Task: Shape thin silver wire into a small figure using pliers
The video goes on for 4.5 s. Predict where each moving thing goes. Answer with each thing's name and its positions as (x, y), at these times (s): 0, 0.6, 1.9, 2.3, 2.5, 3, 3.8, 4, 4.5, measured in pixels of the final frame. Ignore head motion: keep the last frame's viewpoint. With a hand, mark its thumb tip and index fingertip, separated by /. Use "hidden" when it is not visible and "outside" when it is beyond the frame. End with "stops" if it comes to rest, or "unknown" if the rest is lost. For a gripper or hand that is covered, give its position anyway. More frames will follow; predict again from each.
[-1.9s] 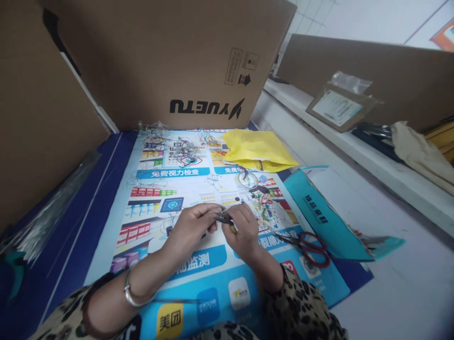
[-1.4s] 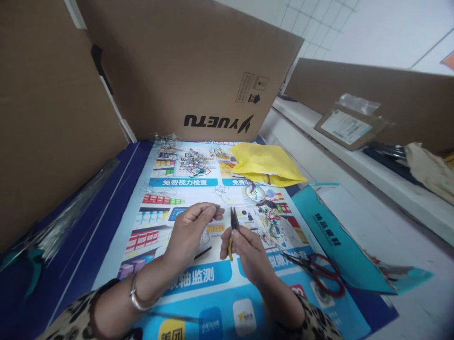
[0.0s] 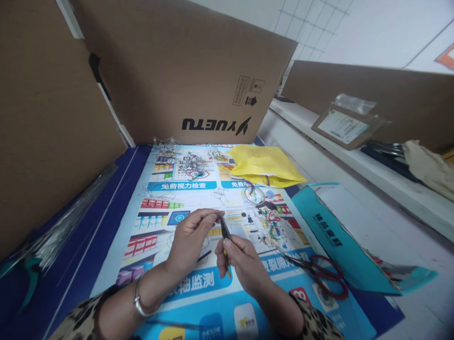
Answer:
yellow and black needle-nose pliers: (226, 236) (227, 236) (236, 233) (233, 235) (236, 231) (233, 235) stops
thin silver wire figure: (218, 218) (215, 218) (216, 227) (220, 230) (216, 220) stops
left hand: (215, 215)/(220, 212) (215, 218)/(222, 216) (215, 225)/(214, 235) (219, 229)/(216, 241) (213, 219)/(216, 226) (214, 219)/(221, 219) stops
right hand: (224, 239)/(216, 253) (223, 241)/(222, 256) (233, 235)/(233, 241) (229, 237)/(231, 245) (231, 234)/(233, 242) (228, 236)/(230, 244) (228, 237)/(228, 243) stops

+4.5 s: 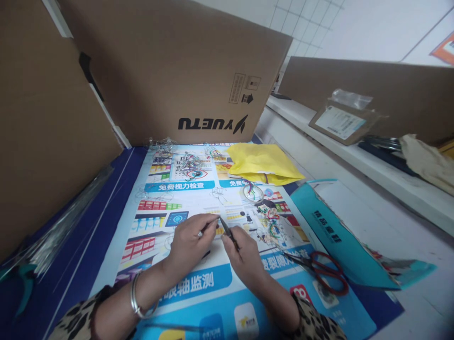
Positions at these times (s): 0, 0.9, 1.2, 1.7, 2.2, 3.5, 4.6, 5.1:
yellow and black needle-nose pliers: (230, 233) (229, 234) (230, 235) (229, 231) (229, 233) (227, 237) (225, 240) (223, 249)
thin silver wire figure: (216, 220) (215, 221) (212, 221) (212, 217) (215, 221) (211, 224) (199, 229) (197, 232)
left hand: (213, 223)/(220, 219) (211, 223)/(216, 225) (210, 222)/(212, 229) (208, 216)/(213, 221) (213, 221)/(216, 226) (207, 223)/(211, 228) (201, 209)/(203, 215) (204, 211)/(203, 215)
right hand: (226, 236)/(225, 242) (225, 237)/(226, 245) (226, 238)/(229, 244) (225, 235)/(231, 246) (225, 236)/(228, 245) (223, 240)/(229, 250) (219, 245)/(224, 255) (219, 254)/(231, 261)

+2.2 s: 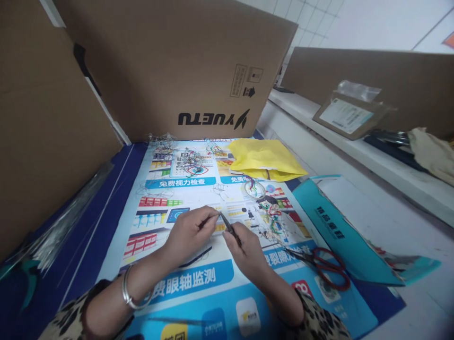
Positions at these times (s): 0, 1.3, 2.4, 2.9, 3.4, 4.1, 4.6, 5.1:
yellow and black needle-nose pliers: (231, 230) (229, 234) (226, 236) (224, 245) (223, 232) (216, 227) (216, 225) (210, 223)
thin silver wire figure: (216, 217) (212, 220) (200, 225) (198, 228) (198, 233) (196, 230) (185, 228) (187, 230)
left hand: (214, 217)/(218, 222) (208, 220)/(213, 225) (202, 205)/(204, 212) (205, 208)/(204, 212) (204, 218)/(205, 221) (200, 214)/(202, 216) (168, 211)/(170, 217) (181, 222)/(186, 221)
right hand: (226, 233)/(230, 241) (224, 237)/(230, 246) (221, 241)/(226, 251) (221, 251)/(232, 257) (219, 237)/(223, 238) (211, 229)/(214, 232) (212, 227)/(213, 228) (207, 225)/(208, 226)

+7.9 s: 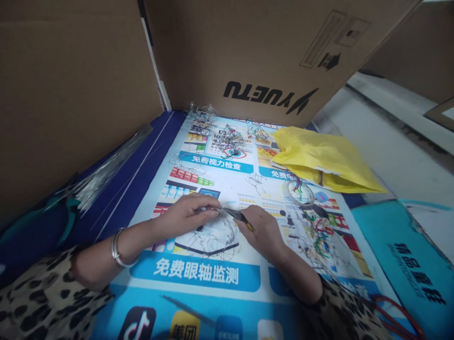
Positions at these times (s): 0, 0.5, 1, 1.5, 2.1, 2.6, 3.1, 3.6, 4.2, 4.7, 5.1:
yellow and black needle-nose pliers: (241, 217) (242, 218) (241, 218) (241, 217) (235, 221) (235, 223) stops
thin silver wire figure: (216, 226) (217, 228) (216, 229) (216, 229) (215, 234) (216, 235) (215, 236) stops
left hand: (216, 212)/(221, 210) (214, 212)/(217, 214) (215, 211)/(217, 215) (214, 212)/(213, 215) (215, 212)/(216, 214) (215, 216)/(219, 218) (217, 218)/(216, 221) stops

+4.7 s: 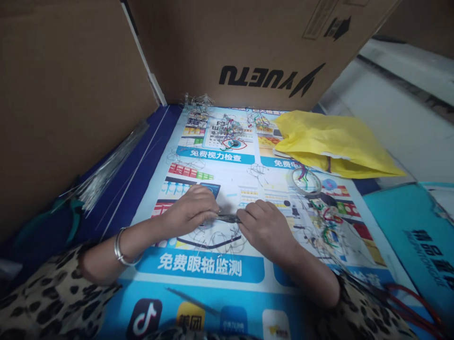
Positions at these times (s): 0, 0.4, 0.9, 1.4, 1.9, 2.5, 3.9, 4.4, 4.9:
thin silver wire figure: (216, 233) (216, 233) (216, 233) (216, 234) (215, 234) (216, 234) (215, 235) (214, 240) (212, 243)
right hand: (241, 218)/(241, 220) (241, 219)/(240, 219) (240, 220)/(241, 221) (239, 221)/(239, 220) (239, 220)/(239, 220) (238, 222)/(240, 223) (237, 223)/(239, 222) (239, 226)/(241, 227) (238, 229)/(238, 229)

